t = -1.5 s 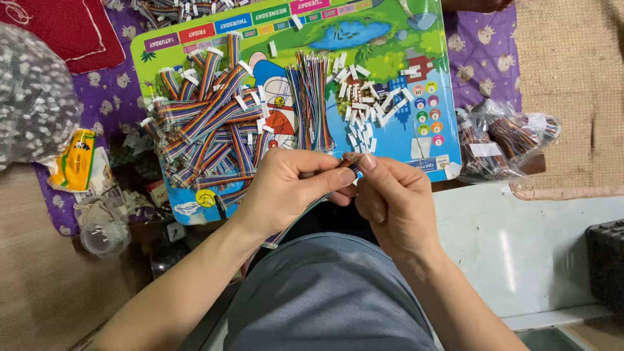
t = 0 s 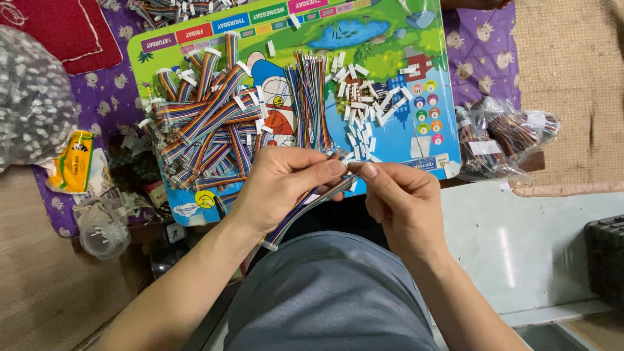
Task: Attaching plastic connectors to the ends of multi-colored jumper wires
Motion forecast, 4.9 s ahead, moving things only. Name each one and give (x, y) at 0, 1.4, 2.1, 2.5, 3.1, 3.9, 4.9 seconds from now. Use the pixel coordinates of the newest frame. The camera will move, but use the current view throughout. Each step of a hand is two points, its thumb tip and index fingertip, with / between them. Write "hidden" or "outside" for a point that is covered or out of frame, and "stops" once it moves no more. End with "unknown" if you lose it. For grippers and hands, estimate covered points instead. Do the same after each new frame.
rainbow ribbon wire bundle: (308, 203) (307, 217) (303, 218) (304, 213) (303, 209) stops
white plastic connector: hidden (353, 187) (362, 197) (361, 195) (358, 195) (361, 196) (356, 193)
left hand: (339, 165)/(343, 175) (357, 206)/(362, 212) (348, 211)/(348, 221) (344, 207)/(346, 214) (340, 205)/(345, 214) (347, 207)/(349, 215) (340, 197)/(343, 209)
right hand: (365, 167)/(355, 168) (350, 173)/(341, 175) (368, 199)/(357, 190) (367, 197)/(359, 186) (363, 198)/(357, 187) (365, 200)/(360, 187) (354, 199)/(354, 192)

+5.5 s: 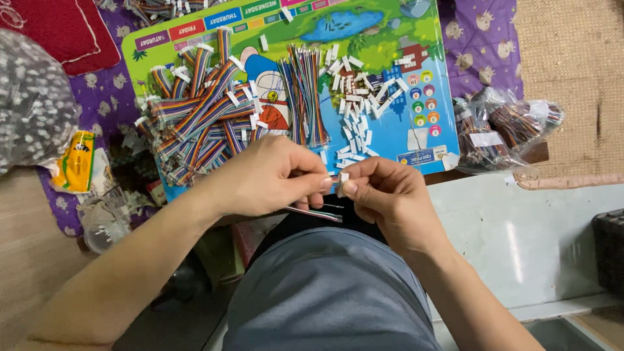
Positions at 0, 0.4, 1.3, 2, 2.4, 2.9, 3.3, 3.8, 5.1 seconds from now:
rainbow ribbon wire bundle: (291, 201) (290, 199) (291, 186) (294, 173) (294, 175) (297, 176) (298, 174) (301, 176) (295, 182)
white plastic connector: (344, 180) (339, 179) (345, 176) (353, 168) (349, 172) (351, 171) (350, 169) stops
left hand: (324, 183)/(330, 196) (325, 179)/(329, 194) (327, 171)/(318, 179) (320, 163)/(323, 166) (323, 164)/(317, 176) (326, 167)/(317, 171) (327, 165)/(318, 169) (329, 162)/(320, 167) (326, 170)/(332, 184)
right hand: (343, 185)/(345, 180) (338, 184)/(340, 178) (346, 182)/(342, 176) (353, 169)/(348, 162) (348, 176)/(344, 170) (353, 174)/(351, 169) (355, 172)/(351, 168) (351, 170)/(349, 169) (343, 171)/(344, 165)

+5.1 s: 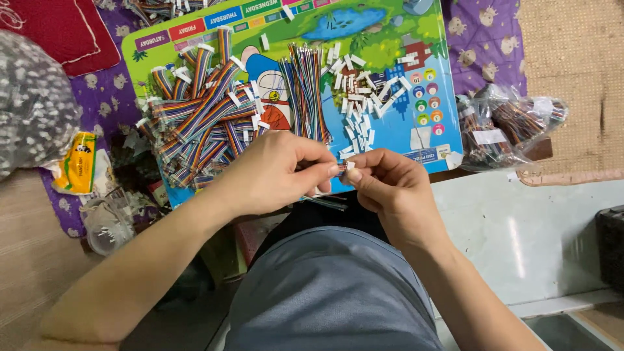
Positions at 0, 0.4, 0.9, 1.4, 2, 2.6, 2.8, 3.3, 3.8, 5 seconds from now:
rainbow ribbon wire bundle: (297, 185) (297, 179) (282, 183) (313, 142) (323, 134) (302, 159) (295, 172) (300, 182) (300, 189) (306, 171)
white plastic connector: (350, 169) (345, 172) (334, 133) (320, 62) (326, 68) (301, 84) (314, 99) (332, 132) (335, 138) (359, 164)
left hand: (329, 173)/(335, 187) (327, 172)/(325, 188) (315, 142)/(326, 148) (324, 125)/(308, 82) (329, 169)/(333, 157) (323, 116)/(332, 118) (339, 145)/(341, 147) (343, 177)/(351, 177) (343, 179)/(350, 185) (336, 178)/(328, 192)
right hand: (346, 173)/(346, 167) (342, 177)/(342, 173) (379, 137)/(372, 136) (307, 192)/(308, 212) (323, 189)/(320, 196) (301, 218)/(302, 226) (327, 192)/(325, 206) (368, 144)/(358, 180) (367, 152)/(356, 172) (367, 173)/(361, 164)

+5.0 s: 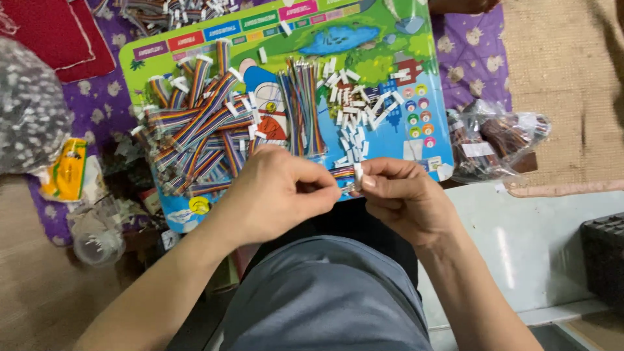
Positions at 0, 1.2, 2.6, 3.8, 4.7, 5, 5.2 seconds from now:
rainbow ribbon wire bundle: (307, 182) (296, 182) (302, 173) (209, 121) stops
white plastic connector: (359, 175) (346, 176) (350, 165) (236, 73) stops
left hand: (337, 190)/(329, 203) (328, 192)/(325, 203) (332, 171)/(329, 186) (280, 149)/(276, 143) (331, 158)/(334, 164) (332, 150)/(336, 151) (328, 134)/(331, 144)
right hand: (366, 184)/(359, 176) (347, 187)/(349, 177) (348, 175)/(350, 168) (308, 153)/(327, 147) (326, 172)/(322, 183) (325, 178)/(328, 191) (326, 177)/(327, 190)

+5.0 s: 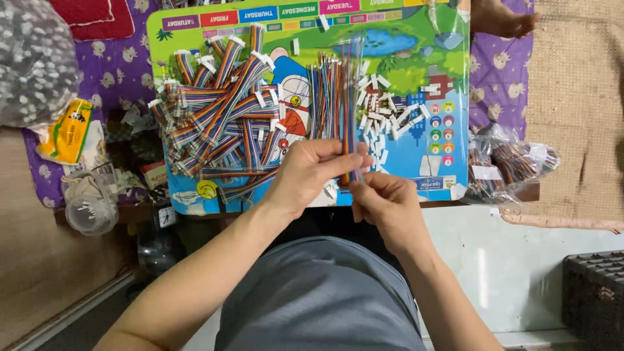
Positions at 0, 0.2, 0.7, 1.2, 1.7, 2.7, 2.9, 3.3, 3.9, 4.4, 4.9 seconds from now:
rainbow ribbon wire bundle: (350, 115) (341, 118) (332, 159) (334, 219) (310, 222) (306, 203) (309, 209) (305, 217) (307, 222) (303, 216) (306, 215)
white plastic connector: hidden hidden hidden hidden hidden (363, 198) (368, 186) (356, 197) (365, 204) (371, 207) (369, 210)
left hand: (363, 158)/(364, 159) (364, 142)/(363, 152) (326, 95)/(340, 103) (357, 199)/(341, 210) (375, 192)/(366, 199) (348, 184)/(351, 190) (348, 197)/(351, 204) (356, 216)/(355, 220) (362, 229)/(365, 230) (352, 221)/(354, 227) (350, 219)/(356, 224)
right hand: (348, 184)/(348, 198) (349, 183)/(348, 196) (351, 222)/(347, 234) (375, 166)/(361, 201) (376, 163)/(365, 169) (366, 191)/(361, 153) (364, 191)/(360, 168) (359, 204)/(344, 187) (368, 217)/(360, 206) (374, 214)/(365, 202) (375, 215)/(366, 203)

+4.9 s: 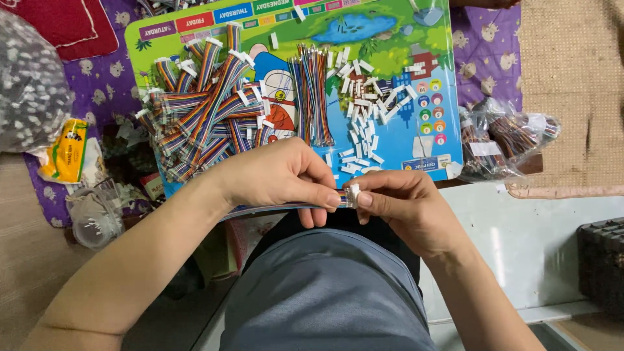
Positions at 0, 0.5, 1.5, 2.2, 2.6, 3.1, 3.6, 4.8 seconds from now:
rainbow ribbon wire bundle: (291, 206) (290, 199) (289, 195) (294, 193) (294, 193) (297, 188) (295, 180) (298, 179)
white plastic connector: (355, 194) (354, 187) (349, 183) (355, 184) (354, 181) (351, 180) (353, 173) (358, 170)
left hand: (334, 205)/(342, 209) (334, 201)/(338, 206) (335, 190)/(339, 201) (338, 181)/(339, 196) (333, 187)/(338, 201) (332, 181)/(335, 196) (337, 177)/(326, 188) (336, 179)/(341, 178)
right hand: (361, 199)/(351, 188) (357, 193)/(351, 183) (348, 187)/(348, 183) (354, 188)/(352, 182) (351, 188)/(349, 181) (346, 185)/(348, 181) (349, 176)/(349, 172) (357, 172)/(353, 169)

